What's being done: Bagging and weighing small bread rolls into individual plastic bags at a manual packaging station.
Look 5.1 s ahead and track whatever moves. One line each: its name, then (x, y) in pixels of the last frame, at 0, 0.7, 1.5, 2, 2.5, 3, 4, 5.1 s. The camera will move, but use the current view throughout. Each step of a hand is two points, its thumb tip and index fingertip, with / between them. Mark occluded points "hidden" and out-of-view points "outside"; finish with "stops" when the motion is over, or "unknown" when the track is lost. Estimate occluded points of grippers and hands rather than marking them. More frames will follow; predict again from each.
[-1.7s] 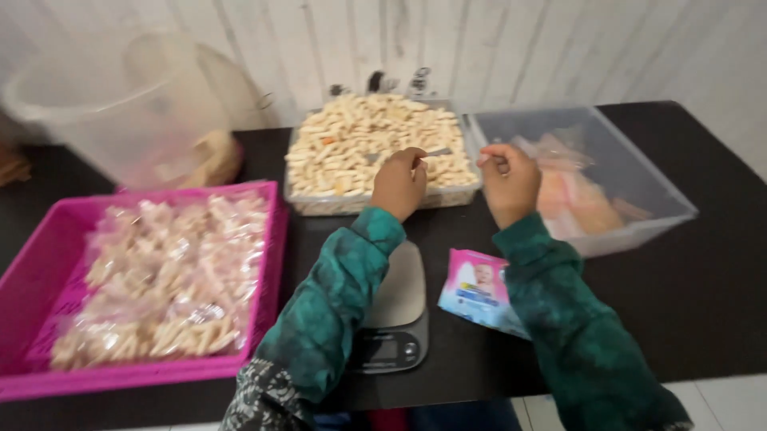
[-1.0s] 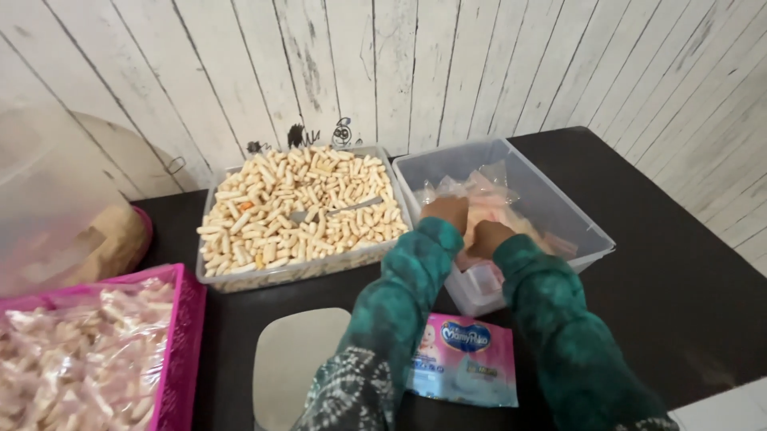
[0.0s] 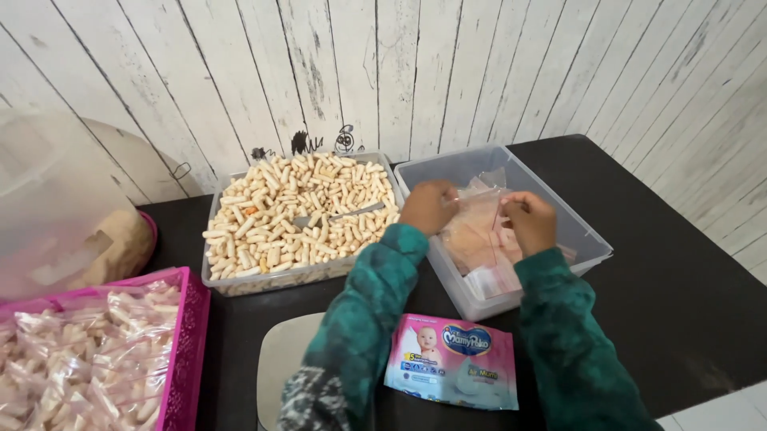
metal spoon: (338, 215) (338, 215) (338, 215) (338, 215) (338, 215) (338, 215) (335, 210) (330, 187)
small clear zip bag: (479, 211) (378, 201) (292, 196) (275, 195) (287, 188) (279, 200) (281, 202) (271, 202)
left hand: (461, 203)/(454, 199) (344, 187)/(333, 157) (290, 209)/(289, 209) (290, 213)/(283, 214) (286, 207)/(278, 210) (287, 209)/(280, 201) (303, 214)/(267, 179) (293, 205)/(251, 179)
right hand: (505, 205)/(503, 198) (410, 198)/(411, 194) (290, 205)/(299, 198) (291, 201)/(290, 198) (289, 207)/(292, 197) (293, 206)/(289, 197) (359, 199)/(359, 188) (358, 175)/(357, 178)

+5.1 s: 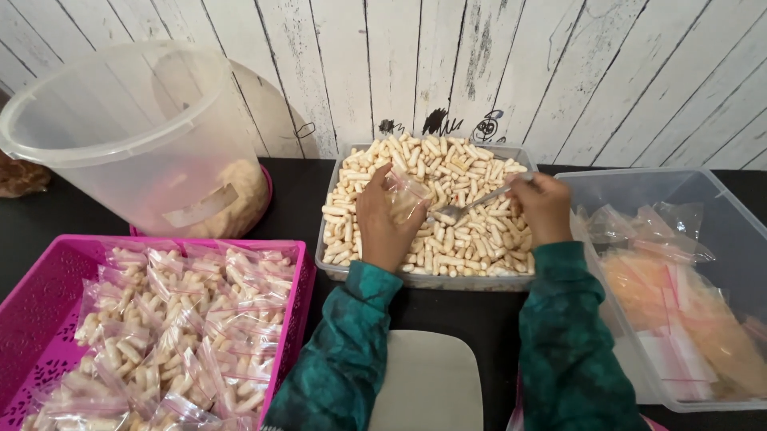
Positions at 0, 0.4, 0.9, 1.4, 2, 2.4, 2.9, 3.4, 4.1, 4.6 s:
metal spoon: (484, 198) (492, 201) (491, 179) (461, 182) (502, 187) (478, 202) (498, 166) (474, 173) (488, 204) (489, 176)
small clear zip bag: (406, 198) (407, 199) (413, 201) (421, 204) (405, 199) (405, 202) (413, 201) (417, 208) (402, 204) (404, 201)
left hand: (429, 207)/(391, 167) (432, 207)/(396, 171) (429, 210)/(403, 175) (444, 222)/(419, 179) (420, 205)/(388, 181) (434, 206)/(385, 175) (434, 207)/(399, 179) (436, 212)/(402, 183) (435, 211)/(386, 173) (426, 209)/(391, 178)
right hand: (511, 184)/(507, 187) (516, 182)/(509, 189) (555, 155)/(539, 164) (492, 156)/(483, 163) (536, 166)/(528, 175) (523, 180)/(513, 188) (566, 141)/(549, 151) (525, 144)/(514, 150) (520, 182)/(512, 191) (558, 157)/(544, 165)

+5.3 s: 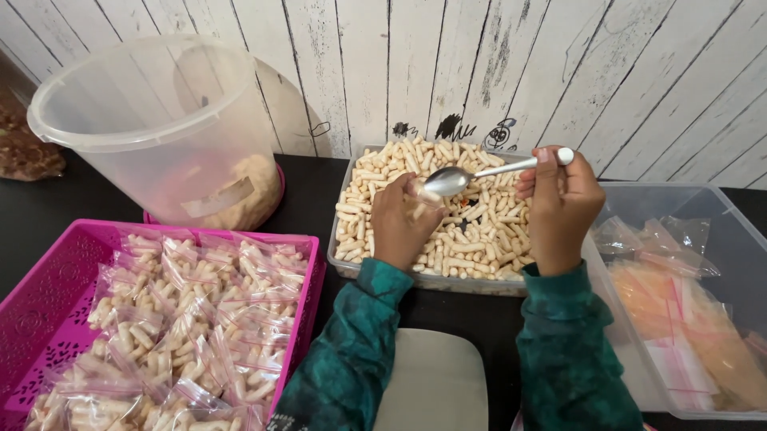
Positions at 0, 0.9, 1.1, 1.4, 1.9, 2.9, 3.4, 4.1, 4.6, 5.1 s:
metal spoon: (494, 171) (498, 209) (489, 206) (511, 173) (505, 173) (481, 210) (472, 222) stops
small clear zip bag: (421, 204) (413, 201) (413, 201) (417, 201) (421, 205) (445, 240) (441, 317) (417, 363) (413, 380) (414, 377)
left hand: (449, 218)/(413, 178) (446, 209)/(404, 174) (443, 205)/(406, 174) (443, 210)/(407, 177) (446, 215)/(412, 177) (467, 252)/(444, 202) (444, 284)/(435, 268) (417, 329)/(412, 316) (424, 344)/(419, 330) (386, 325)/(383, 312)
right hand: (550, 150)/(537, 154) (534, 190)/(525, 197) (539, 187)/(530, 195) (574, 159)/(559, 166) (557, 154)/(544, 160) (453, 225)/(454, 210) (462, 279)/(463, 276) (432, 319)/(438, 325) (434, 353)/(434, 341) (470, 334)/(462, 315)

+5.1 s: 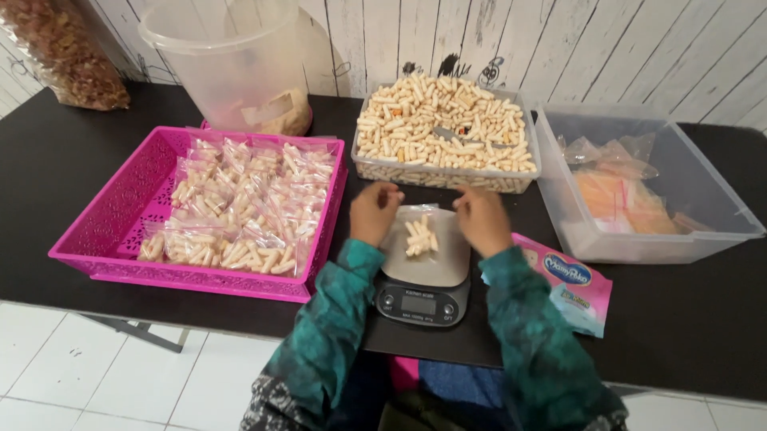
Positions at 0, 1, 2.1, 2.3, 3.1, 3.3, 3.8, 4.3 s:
small clear zip bag: (419, 233) (419, 233) (419, 207) (413, 195) (196, 170) (165, 179) (172, 193) (186, 205)
left hand: (398, 197)/(395, 190) (377, 197)/(375, 192) (415, 186)/(413, 183) (407, 171)/(405, 169) (182, 165)/(180, 149) (146, 166)/(143, 154) (155, 183)/(150, 176) (174, 215)/(173, 217)
right hand: (460, 203)/(455, 191) (468, 201)/(468, 196) (423, 193)/(425, 185) (431, 183)/(432, 178) (214, 161)/(217, 155) (179, 168)/(176, 161) (182, 185)/(178, 178) (197, 196)/(202, 189)

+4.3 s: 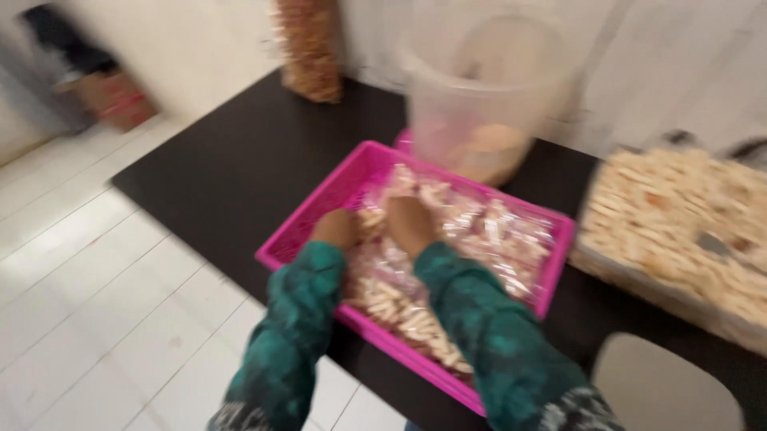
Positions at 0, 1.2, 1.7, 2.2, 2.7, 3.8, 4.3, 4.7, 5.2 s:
left hand: (357, 228)/(354, 226) (602, 257)/(612, 242) outside outside outside outside outside outside outside
right hand: (388, 220)/(393, 212) (732, 321)/(736, 324) outside outside outside outside outside outside outside

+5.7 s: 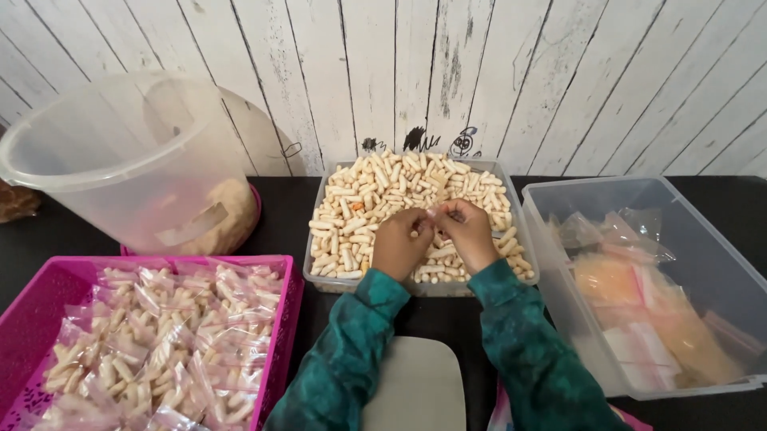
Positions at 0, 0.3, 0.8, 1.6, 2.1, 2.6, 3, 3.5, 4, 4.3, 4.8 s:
metal spoon: (496, 235) (496, 235) (475, 230) (451, 225) (451, 220) (478, 197) (464, 216) (472, 195) (452, 183) (447, 183) (470, 178)
small clear zip bag: (431, 217) (411, 207) (432, 215) (390, 206) (390, 207) (384, 207) (388, 208) (391, 208) (403, 215) (403, 213) (392, 208)
left hand: (430, 227)/(430, 219) (421, 226)/(421, 223) (447, 237)/(430, 183) (410, 214)/(378, 176) (413, 216)/(377, 174) (406, 212)/(371, 177) (406, 215)/(373, 177) (408, 218)/(372, 177) (420, 227)/(392, 187) (421, 228)/(391, 185) (411, 211)/(383, 183)
right hand: (430, 213)/(436, 215) (423, 218)/(427, 213) (446, 211)/(442, 205) (475, 232)/(476, 230) (473, 229)/(476, 226) (504, 185)/(500, 193) (482, 203)/(472, 212) (512, 179)/(500, 188) (484, 172)/(477, 176) (482, 174)/(473, 179) (509, 163)/(499, 170)

